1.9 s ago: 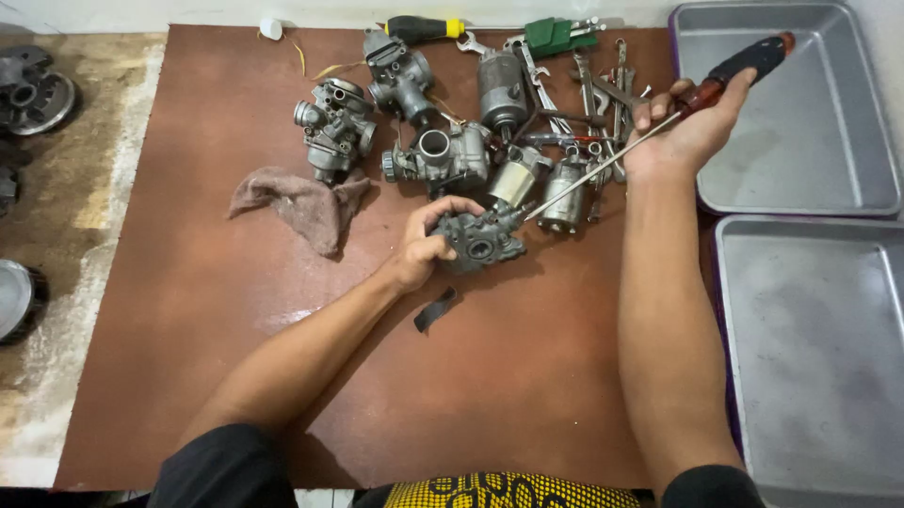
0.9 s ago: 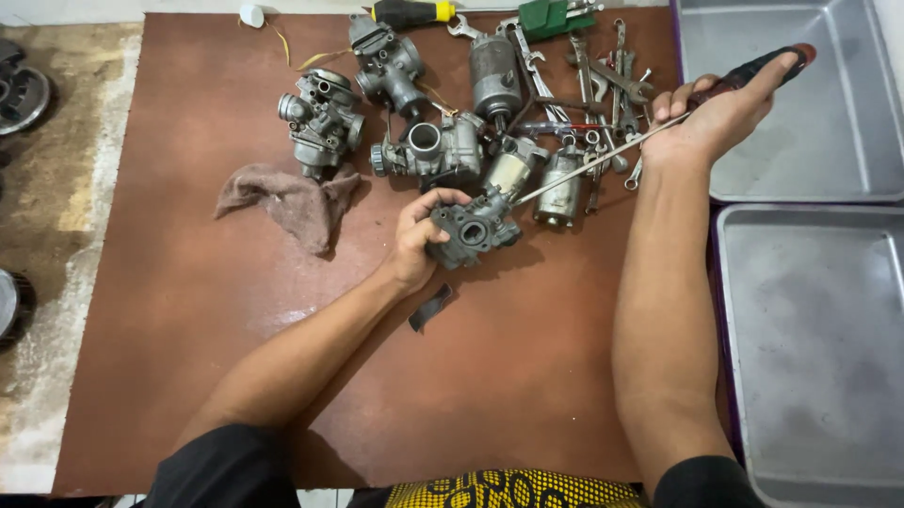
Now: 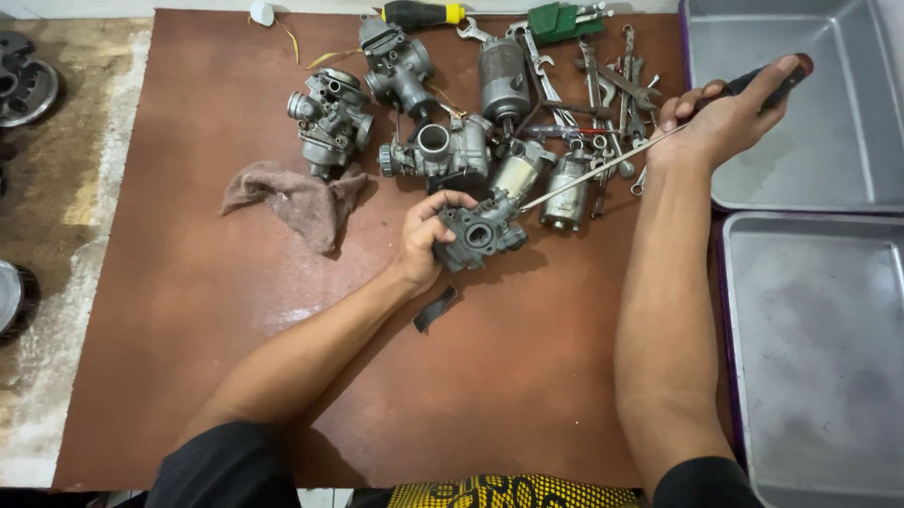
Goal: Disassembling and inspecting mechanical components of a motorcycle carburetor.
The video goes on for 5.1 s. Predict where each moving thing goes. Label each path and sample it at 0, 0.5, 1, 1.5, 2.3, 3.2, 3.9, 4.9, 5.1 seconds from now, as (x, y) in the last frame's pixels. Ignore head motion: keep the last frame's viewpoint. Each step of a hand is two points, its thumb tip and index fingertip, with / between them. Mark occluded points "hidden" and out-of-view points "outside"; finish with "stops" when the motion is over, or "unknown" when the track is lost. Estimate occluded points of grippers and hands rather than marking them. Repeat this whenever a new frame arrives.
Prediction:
grey carburetor body with oval flange: (480, 233) (478, 233) (476, 235) (478, 235) (480, 236) (479, 239) (497, 257) (491, 251) (491, 251)
long screwdriver with red and black handle: (674, 130) (673, 126) (681, 125) (678, 124) (671, 124) (666, 116) (616, 86) (602, 86) (602, 84)
left hand: (444, 238)/(471, 205) (441, 237)/(469, 206) (438, 238)/(468, 208) (440, 238)/(471, 208) (444, 238)/(473, 207) (442, 242)/(472, 210) (458, 268)/(484, 228) (456, 261)/(479, 222) (456, 261)/(479, 223)
right hand: (803, 73)/(773, 63) (787, 81)/(767, 43) (799, 81)/(786, 44) (812, 78)/(752, 64) (773, 52)/(768, 46) (763, 75)/(729, 47) (631, 36)/(639, 22) (629, 37)/(618, 35) (638, 35)/(620, 38)

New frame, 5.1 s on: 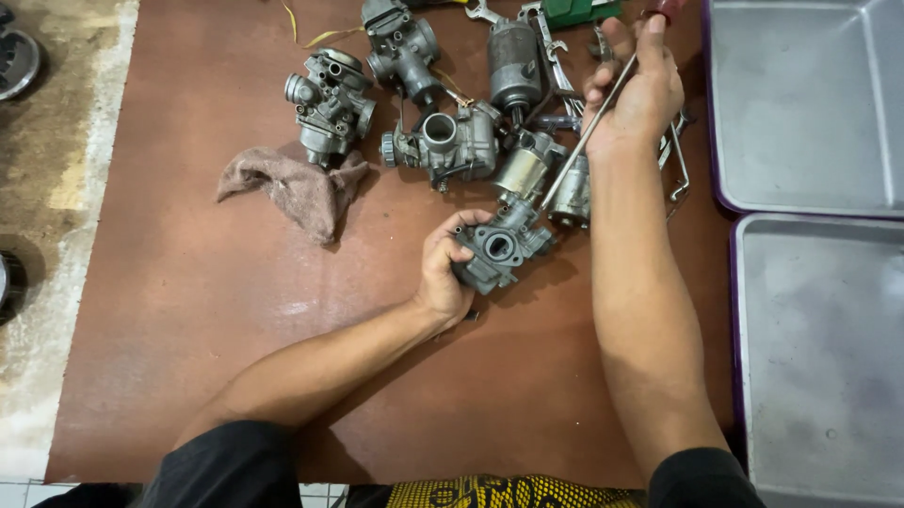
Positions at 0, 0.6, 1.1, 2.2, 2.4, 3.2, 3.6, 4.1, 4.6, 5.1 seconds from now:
long screwdriver with red and black handle: (623, 75) (625, 76) (622, 78) (601, 71) (605, 74) (604, 76) (602, 79) (604, 78) (611, 76) (616, 77)
right hand: (666, 22)/(645, 25) (685, 27)/(637, 20) (660, 30)/(639, 31) (634, 31)/(601, 21) (626, 30)/(613, 35) (621, 31)/(603, 23) (621, 31)/(610, 37) (635, 36)/(605, 19) (655, 30)/(614, 11) (652, 31)/(630, 25)

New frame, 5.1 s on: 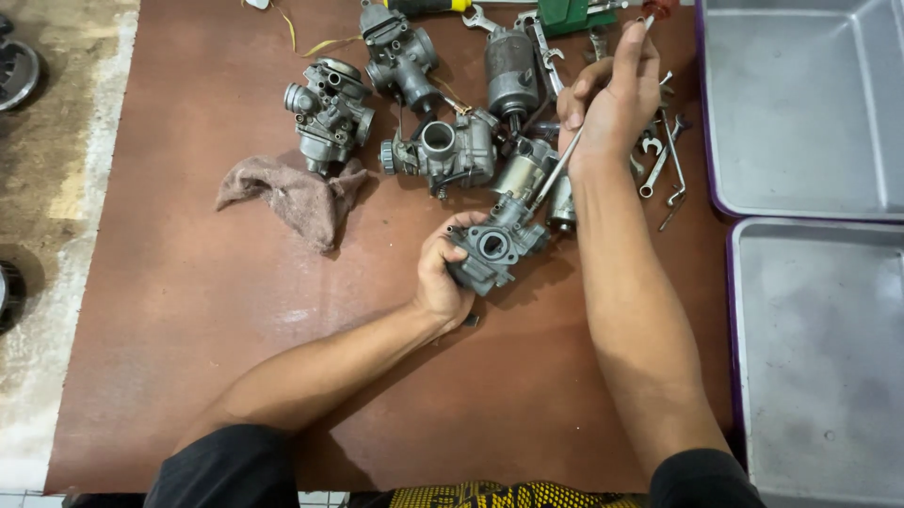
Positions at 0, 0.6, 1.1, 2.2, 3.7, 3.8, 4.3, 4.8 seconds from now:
grey carburetor body with oval flange: (496, 244) (496, 248) (496, 246) (496, 244) (484, 231) stops
long screwdriver with red and black handle: (612, 80) (612, 77) (616, 79) (649, 70) (570, 136) (567, 156) (544, 215) (545, 214)
left hand: (458, 252)/(483, 216) (458, 256)/(483, 220) (461, 253)/(486, 218) (459, 251)/(484, 214) (449, 236)/(474, 197) stops
right hand: (647, 35)/(626, 29) (650, 37)/(620, 18) (655, 42)/(625, 17) (696, 20)/outside (549, 169)/(546, 170) (546, 190)/(545, 188) (531, 242)/(530, 241) (526, 244)/(526, 243)

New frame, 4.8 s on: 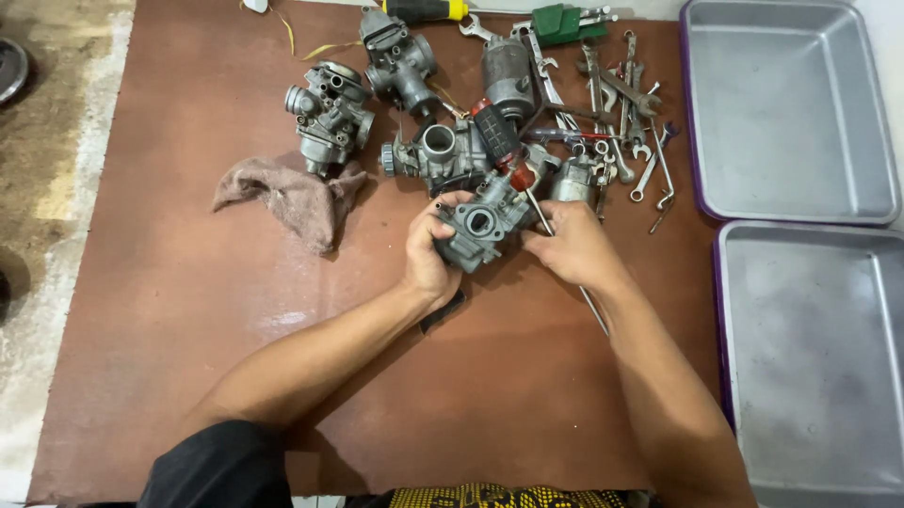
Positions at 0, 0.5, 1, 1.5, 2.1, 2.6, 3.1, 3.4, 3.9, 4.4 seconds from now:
long screwdriver with red and black handle: (538, 209) (573, 173) (663, 90) (666, 61) (629, 69) (630, 67) (635, 65) (634, 66) (623, 66) (631, 70)
right hand: (520, 238)/(520, 237) (574, 172)/(552, 169) (690, 67)/(667, 57) (690, 45)/(674, 31) (657, 45)/(637, 38) (655, 46)/(635, 35) (659, 40)/(641, 32) (650, 34)/(640, 35) (627, 41)/(649, 24) (679, 41)/(660, 28)

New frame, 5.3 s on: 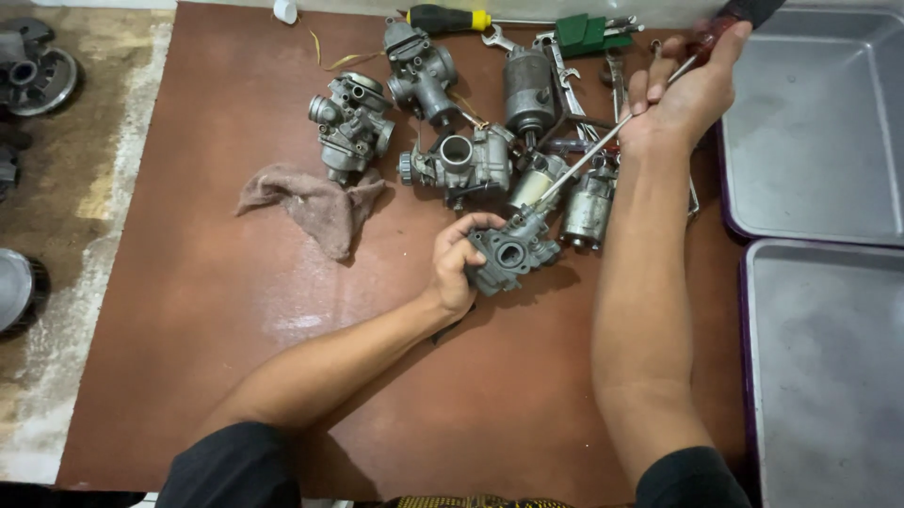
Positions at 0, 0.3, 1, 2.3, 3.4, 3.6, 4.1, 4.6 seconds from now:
long screwdriver with red and black handle: (667, 83) (664, 85) (645, 80) (640, 78) stops
right hand: (757, 35)/(702, 27) (755, 25)/(700, 27) (686, 26)/(679, 22) (690, 47)/(654, 33) (686, 40)/(647, 16) (679, 48)/(651, 29) (688, 36)/(643, 17) (674, 41)/(647, 38)

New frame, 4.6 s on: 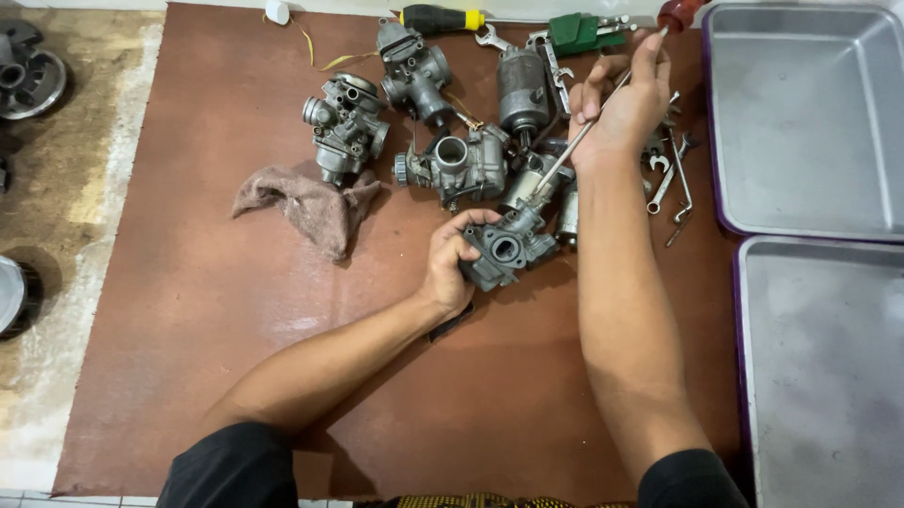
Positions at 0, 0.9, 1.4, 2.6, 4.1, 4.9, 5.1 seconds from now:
long screwdriver with red and black handle: (627, 75) (624, 74) (626, 74) (634, 78) (665, 69) (654, 166) (650, 178)
right hand: (667, 38)/(640, 36) (668, 44)/(628, 22) (665, 31)/(632, 24) (673, 30)/(636, 6) (709, 29)/outside (645, 179)/(650, 169) (641, 184)/(652, 170)

